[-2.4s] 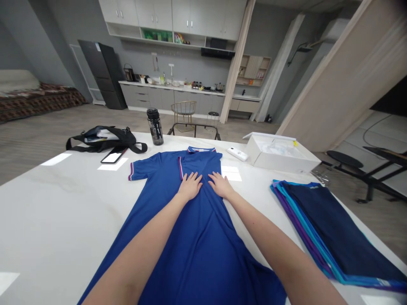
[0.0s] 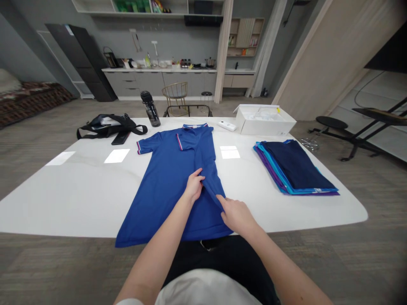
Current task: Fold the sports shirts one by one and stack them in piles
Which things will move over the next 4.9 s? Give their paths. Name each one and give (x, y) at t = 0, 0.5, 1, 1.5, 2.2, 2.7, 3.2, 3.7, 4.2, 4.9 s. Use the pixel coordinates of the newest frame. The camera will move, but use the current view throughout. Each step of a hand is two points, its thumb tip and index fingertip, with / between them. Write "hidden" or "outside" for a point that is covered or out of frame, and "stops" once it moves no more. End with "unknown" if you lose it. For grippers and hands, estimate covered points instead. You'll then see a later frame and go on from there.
royal blue polo shirt: (178, 178) (180, 182) (179, 183) (177, 185) (178, 185) (178, 183) (177, 179) (188, 183) (187, 169) (181, 172)
left hand: (206, 178)/(202, 168) (213, 187)/(209, 171) (207, 200)/(196, 185) (206, 221)/(204, 212) (202, 239)/(199, 225) (198, 242)/(200, 237) (197, 202)/(203, 194) (186, 154)/(189, 149) (182, 135)/(179, 131) (157, 138)/(152, 134)
right hand: (226, 211)/(217, 196) (219, 234)/(212, 232) (219, 233)/(218, 239) (217, 234)/(210, 227) (233, 240)/(223, 235) (230, 244)/(223, 240) (204, 189)/(201, 189) (200, 149)/(201, 146) (195, 152)/(198, 145) (195, 152)/(198, 145)

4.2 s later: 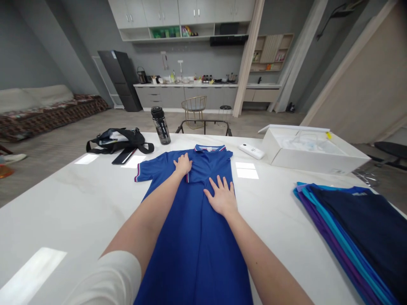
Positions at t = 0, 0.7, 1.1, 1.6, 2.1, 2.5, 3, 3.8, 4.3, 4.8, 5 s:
royal blue polo shirt: (192, 212) (183, 215) (180, 218) (175, 219) (174, 216) (197, 207) (205, 204) (205, 203) (201, 208) (200, 230) (198, 244)
left hand: (191, 160)/(189, 154) (160, 161)/(156, 155) (149, 166)/(144, 165) (149, 165)/(148, 163) (163, 168)/(167, 161) (203, 156)/(207, 149) (207, 167)/(212, 167) (210, 166)/(209, 159) (206, 169)/(208, 170) (197, 195)/(198, 192) (191, 208)/(192, 203)
right hand: (205, 190)/(211, 178) (205, 189)/(211, 178) (205, 190)/(211, 179) (157, 166)/(160, 167) (169, 148)/(168, 151) (201, 139)/(202, 145) (214, 162)/(218, 156) (213, 161)/(214, 158) (211, 165)/(210, 162) (201, 193)/(196, 189) (198, 202)/(195, 201)

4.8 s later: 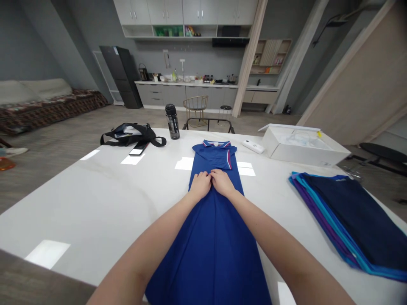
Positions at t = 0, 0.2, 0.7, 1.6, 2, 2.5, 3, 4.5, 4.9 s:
royal blue polo shirt: (213, 208) (213, 217) (216, 230) (218, 233) (216, 229) (217, 234) (217, 233) (218, 228) (219, 228)
left hand: (210, 180)/(210, 178) (206, 189)/(206, 186) (206, 224)/(207, 211) outside/(227, 304) outside/(197, 289) outside outside (162, 302)/outside (172, 295)/(184, 297)
right hand: (213, 178)/(208, 176) (212, 184)/(208, 184) (205, 204)/(205, 214) (204, 271)/(205, 260) outside/(216, 291) outside outside outside (267, 304)/(260, 289)

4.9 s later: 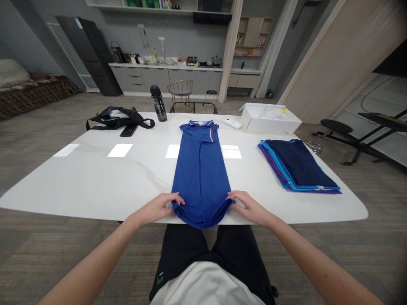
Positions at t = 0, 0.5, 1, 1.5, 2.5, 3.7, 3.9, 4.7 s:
royal blue polo shirt: (201, 171) (200, 169) (201, 157) (203, 149) (201, 136) (201, 142) (201, 142) (201, 137)
left hand: (172, 209)/(179, 208) (186, 211)/(189, 211) (181, 179)/(186, 184) (183, 158)/(189, 159) (192, 110)/(194, 113) (202, 129)/(199, 126) (202, 133)/(199, 130) (197, 141)/(196, 137)
right hand: (231, 206)/(227, 201) (228, 215)/(224, 212) (228, 182)/(221, 179) (230, 159)/(226, 162) (213, 110)/(210, 115) (203, 129)/(206, 125) (204, 132)/(208, 129) (205, 142)/(208, 138)

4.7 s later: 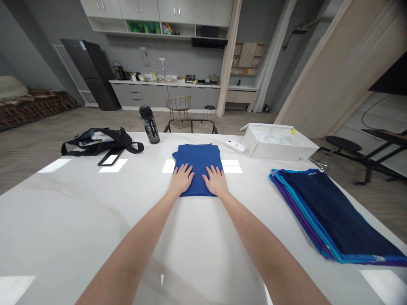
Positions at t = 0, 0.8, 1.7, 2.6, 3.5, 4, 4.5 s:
royal blue polo shirt: (198, 169) (199, 174) (199, 174) (201, 187) (207, 222) (206, 220) (207, 218)
left hand: (193, 173)/(192, 167) (195, 203)/(191, 190) (196, 202)/(196, 191) (174, 220)/(180, 219) (203, 197)/(202, 186) (201, 184)/(194, 174) (185, 178)/(177, 170)
right hand: (204, 175)/(208, 167) (212, 200)/(213, 188) (205, 204)/(205, 191) (232, 216)/(228, 217) (209, 197)/(209, 187) (211, 183)/(215, 174) (226, 177)/(234, 172)

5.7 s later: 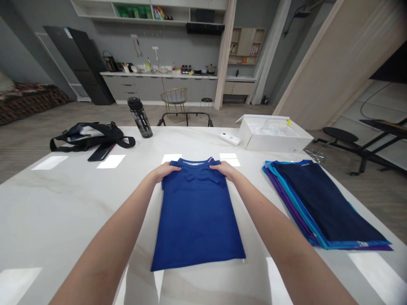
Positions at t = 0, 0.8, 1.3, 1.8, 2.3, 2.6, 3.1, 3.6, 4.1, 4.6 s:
royal blue polo shirt: (197, 212) (223, 216) outside outside (338, 205) (314, 209) (315, 207) (319, 207) (314, 209) (181, 213)
stack of folded navy, teal and purple shirts: (319, 202) (319, 202) (319, 202) (319, 202) (319, 202) (319, 202) (319, 202) (288, 223) (279, 228) (213, 183)
left hand: (183, 169)/(182, 168) (208, 177)/(201, 162) unknown
right hand: (209, 167)/(210, 166) (275, 177)/(267, 160) unknown

